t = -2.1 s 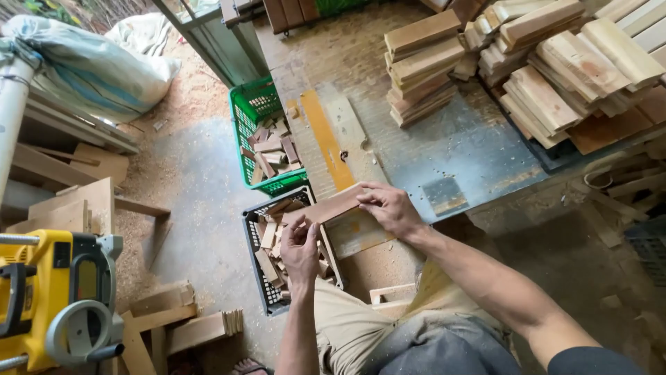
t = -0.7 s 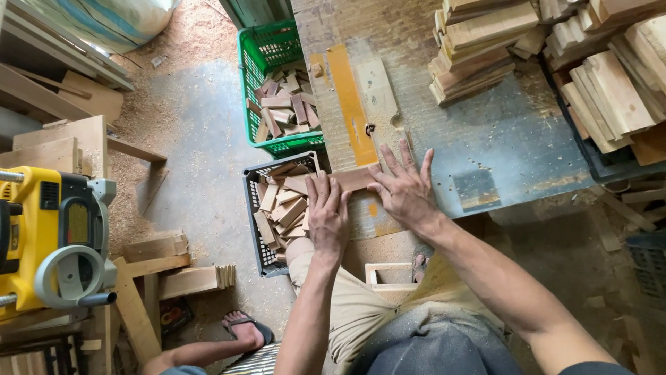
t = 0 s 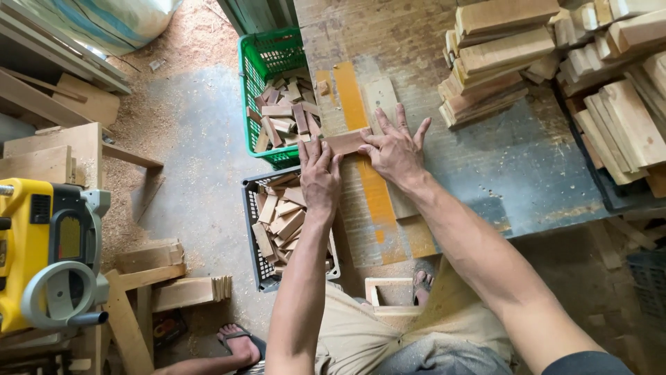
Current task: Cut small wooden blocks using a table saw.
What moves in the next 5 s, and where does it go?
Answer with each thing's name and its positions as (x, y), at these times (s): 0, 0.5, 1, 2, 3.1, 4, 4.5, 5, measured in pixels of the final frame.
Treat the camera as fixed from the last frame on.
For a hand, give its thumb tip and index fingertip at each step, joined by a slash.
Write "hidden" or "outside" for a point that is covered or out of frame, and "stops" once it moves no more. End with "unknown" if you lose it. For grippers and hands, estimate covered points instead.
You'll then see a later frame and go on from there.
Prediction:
light brown wooden block: (344, 144) (341, 118) (335, 135) (354, 204) (338, 111) (359, 131) (361, 143) (278, 87)
left hand: (342, 156)/(328, 141) (340, 130)/(327, 117) (347, 143)/(335, 142) (359, 215)/(342, 201) (341, 120)/(325, 110) (321, 133)/(315, 122) (333, 153)/(319, 137) (275, 103)/(254, 118)
right hand: (362, 148)/(361, 134) (358, 121)/(356, 107) (368, 151)/(367, 132) (372, 211)/(371, 193) (356, 116)/(350, 104) (394, 127)/(388, 110) (404, 128)/(393, 117) (415, 125)/(408, 110)

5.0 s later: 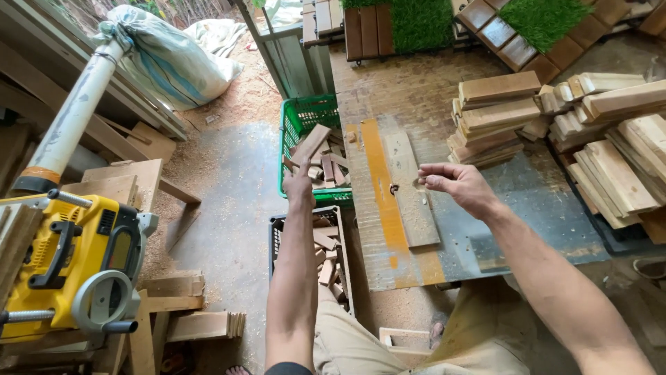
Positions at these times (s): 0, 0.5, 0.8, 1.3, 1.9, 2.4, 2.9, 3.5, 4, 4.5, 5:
wooden block with dark brown face: (501, 115) (501, 115) (510, 137) (413, 217) (374, 238) (379, 230) (373, 192) (369, 167) (369, 159) (361, 174) (372, 224)
left hand: (307, 157)/(288, 169) (477, 161)/(449, 134) (488, 170)/(468, 137) (385, 218)/(377, 205) (355, 241)/(341, 230) (373, 243)/(366, 227) (367, 206)/(359, 191) (364, 177)/(356, 164) (362, 175)/(355, 153) (379, 176)/(361, 172) (359, 229)/(348, 219)
right hand: (427, 179)/(421, 168) (530, 148)/(541, 125) (525, 157)/(540, 132) (437, 219)/(441, 207) (392, 243)/(397, 233) (390, 239)/(395, 230) (382, 199)/(388, 193) (382, 173)/(382, 166) (380, 168)/(378, 155) (374, 202)/(375, 172) (387, 230)/(388, 222)

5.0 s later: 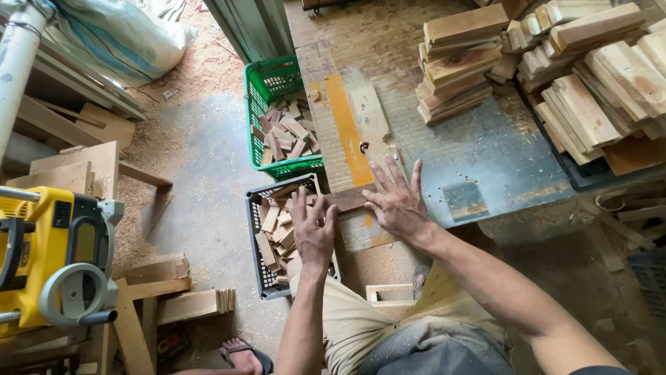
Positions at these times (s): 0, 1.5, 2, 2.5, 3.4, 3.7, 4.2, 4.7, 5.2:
wooden block with dark brown face: (347, 199) (331, 131) (341, 126) (333, 151) hidden hidden hidden hidden hidden
reddish wooden block with dark edge: (456, 94) (456, 94) (456, 94) (456, 94) (456, 94) (467, 118) (396, 167) (349, 190) (347, 200)
left hand: (334, 205)/(322, 195) (335, 139)/(321, 129) (323, 134)/(322, 132) (304, 158)/(308, 159) (431, 126)/(413, 111) (451, 152)/(420, 126) (363, 157)/(357, 153) (328, 207)/(323, 202) (339, 215)/(327, 203)
right hand: (363, 202)/(364, 193) (347, 133)/(346, 129) (364, 123)/(357, 107) (378, 141)/(363, 126) (491, 108)/(495, 89) (478, 133)/(484, 108) (419, 151)/(418, 147) (375, 191)/(374, 185) (369, 208)/(377, 200)

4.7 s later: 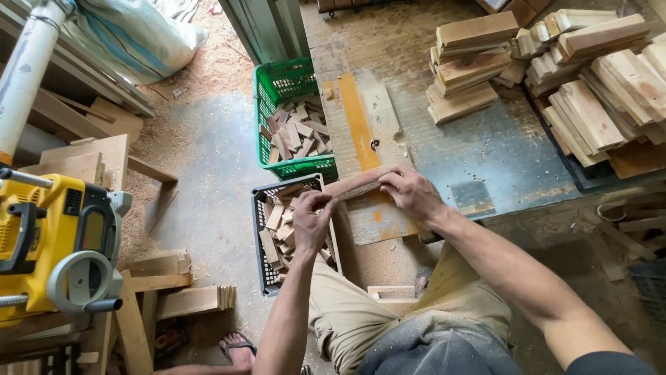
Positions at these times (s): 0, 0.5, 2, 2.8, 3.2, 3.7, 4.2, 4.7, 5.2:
reddish wooden block with dark edge: (357, 184) (356, 195) (347, 120) (343, 118) (355, 158) (355, 190) (358, 168) (351, 127) (348, 111)
left hand: (335, 202)/(330, 197) (345, 210)/(334, 198) (345, 135)/(330, 124) (344, 135)/(332, 118) (368, 163)/(350, 157) (356, 195)/(333, 181) (360, 178)/(349, 168) (353, 139)/(341, 128) (349, 125)/(339, 110)
right hand: (381, 188)/(381, 183) (375, 205)/(383, 198) (359, 127)/(358, 120) (374, 125)/(367, 116) (366, 181)/(368, 151) (369, 196)/(368, 181) (366, 175)/(365, 164) (359, 137)/(353, 125) (356, 116)/(351, 110)

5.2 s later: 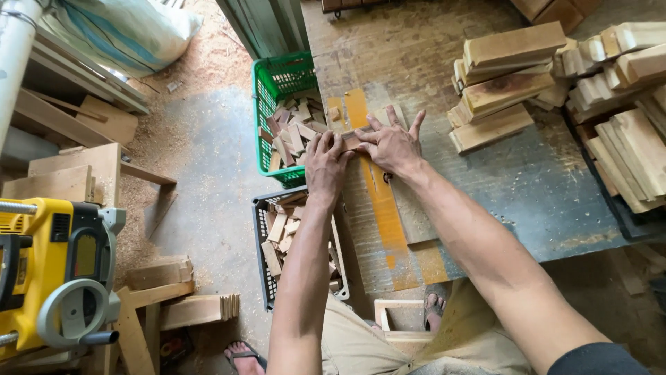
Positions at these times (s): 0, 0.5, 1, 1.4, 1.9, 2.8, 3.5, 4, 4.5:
reddish wooden block with dark edge: (351, 141) (360, 138) (346, 148) (273, 132) hidden hidden hidden hidden hidden
pale tan wooden block: (491, 127) (491, 127) (491, 127) (491, 127) (487, 152) (362, 230) (363, 225) (366, 224) (362, 187)
left hand: (352, 151)/(340, 134) (332, 136)/(324, 122) (320, 159)/(311, 151) (303, 147)/(284, 145) (480, 181)/(440, 151) (338, 240)/(328, 227) (356, 235)/(344, 220) (369, 235)/(353, 218) (363, 198)/(348, 182)
right hand: (360, 145)/(354, 136) (394, 135)/(391, 116) (396, 150)/(387, 124) (442, 179)/(437, 157) (504, 162)/(517, 133) (388, 232)/(385, 217) (373, 234)/(383, 216) (376, 236)/(381, 213) (373, 192)/(377, 174)

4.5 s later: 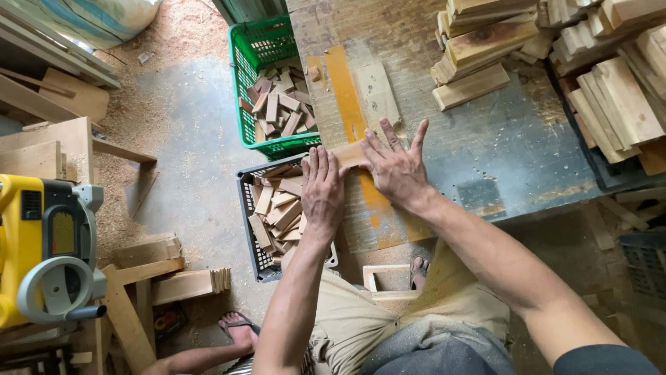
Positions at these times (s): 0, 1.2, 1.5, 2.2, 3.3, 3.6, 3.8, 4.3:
pale tan wooden block: (347, 156) (341, 107) (328, 138) (353, 188) (336, 107) (339, 101) (340, 104) (354, 135)
left hand: (349, 168)/(332, 152) (333, 115)/(333, 111) (324, 128)/(287, 114) (342, 190)/(337, 174) (343, 118)/(330, 103) (343, 113)/(331, 97) (344, 114)/(331, 99) (343, 127)/(344, 126)
right hand: (359, 162)/(362, 143) (371, 119)/(370, 98) (347, 156)/(342, 114) (355, 193)/(366, 177) (351, 115)/(351, 103) (355, 109)/(353, 98) (355, 111)/(352, 101) (372, 130)/(360, 111)

